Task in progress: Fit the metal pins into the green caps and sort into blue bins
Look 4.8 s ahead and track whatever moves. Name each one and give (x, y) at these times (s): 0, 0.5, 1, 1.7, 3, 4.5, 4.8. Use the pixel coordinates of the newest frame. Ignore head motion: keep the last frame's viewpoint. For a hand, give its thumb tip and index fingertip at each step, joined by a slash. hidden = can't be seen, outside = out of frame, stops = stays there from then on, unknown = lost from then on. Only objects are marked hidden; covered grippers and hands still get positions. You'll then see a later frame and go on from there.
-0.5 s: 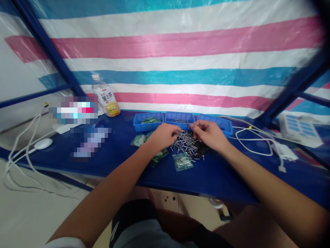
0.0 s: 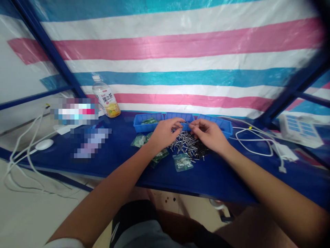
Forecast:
silver metal pin: (186, 123) (186, 127) (191, 124) (185, 127) (189, 128) (185, 130) (185, 122)
left hand: (181, 129)/(187, 123) (183, 131)/(188, 121) (186, 127)/(188, 122) (183, 129)/(184, 129) (186, 132)/(191, 124) (185, 130)/(186, 127) (183, 125)/(182, 121)
right hand: (190, 126)/(190, 128) (187, 132)/(188, 130) (191, 129)/(189, 123) (188, 131)/(188, 131) (192, 131)/(190, 129) (189, 136)/(187, 137) (189, 127)/(189, 129)

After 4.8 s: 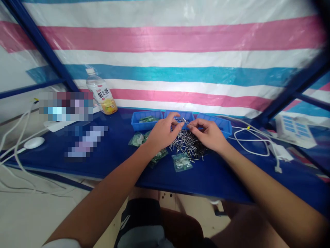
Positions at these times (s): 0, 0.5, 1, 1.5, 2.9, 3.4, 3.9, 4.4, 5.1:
silver metal pin: (185, 122) hidden hidden hidden (184, 122) (182, 124) (184, 125) (183, 124) (181, 128)
left hand: (183, 125)/(183, 120) (179, 126)/(179, 128) (184, 128)/(183, 128) (176, 122)/(178, 122) (182, 128)/(182, 126) (183, 128)/(182, 122) (182, 127)/(187, 120) (180, 127)/(178, 125) (179, 130)/(180, 128)
right hand: (189, 127)/(189, 129) (184, 144)/(180, 139) (185, 141)/(180, 141) (184, 137)/(181, 137) (185, 124)/(187, 123) (186, 130)/(184, 126) (187, 128)/(186, 126) (186, 126)/(185, 123) (186, 131)/(184, 129)

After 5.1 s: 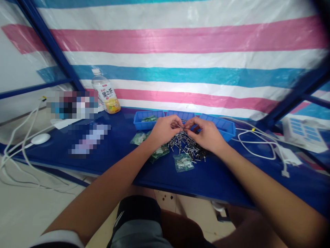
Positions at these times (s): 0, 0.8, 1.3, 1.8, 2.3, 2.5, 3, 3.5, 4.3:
silver metal pin: (183, 127) (188, 122) (185, 125) (183, 123) (184, 126) (186, 124) (192, 121) hidden hidden
left hand: (181, 130)/(182, 128) (185, 127)/(184, 119) (185, 127)/(188, 123) (182, 125)/(177, 122) (184, 126)/(179, 123) (186, 127)/(181, 115) (184, 138)/(186, 132) (184, 136)/(185, 133) (183, 135)/(184, 133)
right hand: (188, 131)/(186, 129) (190, 131)/(184, 121) (189, 127)/(186, 128) (189, 128)/(184, 121) (188, 130)/(185, 130) (189, 126)/(187, 128) (193, 121)/(195, 128) (196, 136)/(199, 138) (198, 136)/(199, 137)

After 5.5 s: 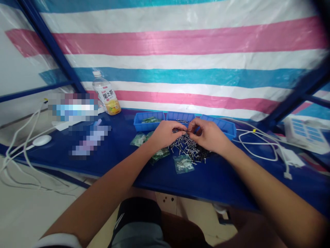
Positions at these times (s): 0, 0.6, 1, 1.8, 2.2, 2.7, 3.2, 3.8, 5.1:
black screw: (188, 130) (188, 126) (186, 126) (184, 128) (185, 129) (187, 123) (185, 125) (186, 127) (207, 117)
left hand: (184, 132)/(188, 131) (187, 129)/(189, 122) (186, 129)/(188, 124) (181, 131)/(182, 125) (182, 131)/(186, 125) (185, 126)/(187, 120) (185, 128)/(186, 120) (184, 129)/(185, 117) (185, 139)/(187, 137)
right hand: (192, 134)/(190, 132) (192, 129)/(188, 127) (190, 130)/(185, 128) (188, 130)/(187, 130) (190, 133)/(188, 132) (193, 125)/(189, 122) (189, 129)/(183, 127) (189, 128)/(187, 127) (209, 117)/(214, 123)

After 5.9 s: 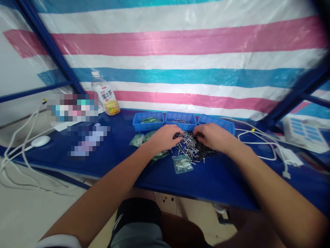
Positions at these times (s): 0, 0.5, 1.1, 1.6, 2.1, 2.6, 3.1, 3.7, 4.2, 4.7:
left hand: (182, 138)/(185, 137) (183, 137)/(185, 137) (185, 132)/(189, 134) (184, 131)/(189, 123) (183, 127)/(187, 125) (184, 132)/(181, 127) (185, 131)/(184, 128) (185, 127)/(187, 123) (184, 130)/(188, 124) (184, 130)/(182, 127)
right hand: (200, 137)/(194, 138) (199, 136)/(195, 137) (192, 135)/(184, 126) (192, 129)/(190, 128) (189, 130)/(187, 129) (192, 127)/(188, 125) (191, 133)/(190, 132) (193, 131)/(188, 127) (188, 133)/(186, 130) (191, 129)/(188, 128)

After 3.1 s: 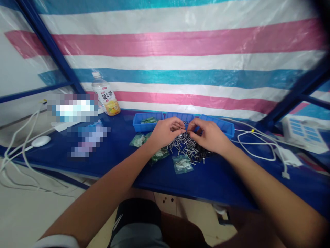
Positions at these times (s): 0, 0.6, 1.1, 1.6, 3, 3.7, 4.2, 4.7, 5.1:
left hand: (185, 132)/(184, 128) (185, 127)/(187, 123) (184, 130)/(188, 124) (184, 131)/(182, 127) (182, 129)/(185, 124) (184, 131)/(185, 129) (187, 129)/(185, 118) (185, 129)/(188, 126) (184, 129)/(185, 126)
right hand: (191, 133)/(190, 133) (192, 132)/(188, 127) (187, 133)/(186, 131) (190, 129)/(188, 128) (188, 131)/(186, 129) (191, 128)/(188, 126) (191, 133)/(184, 123) (190, 130)/(188, 130) (188, 130)/(186, 130)

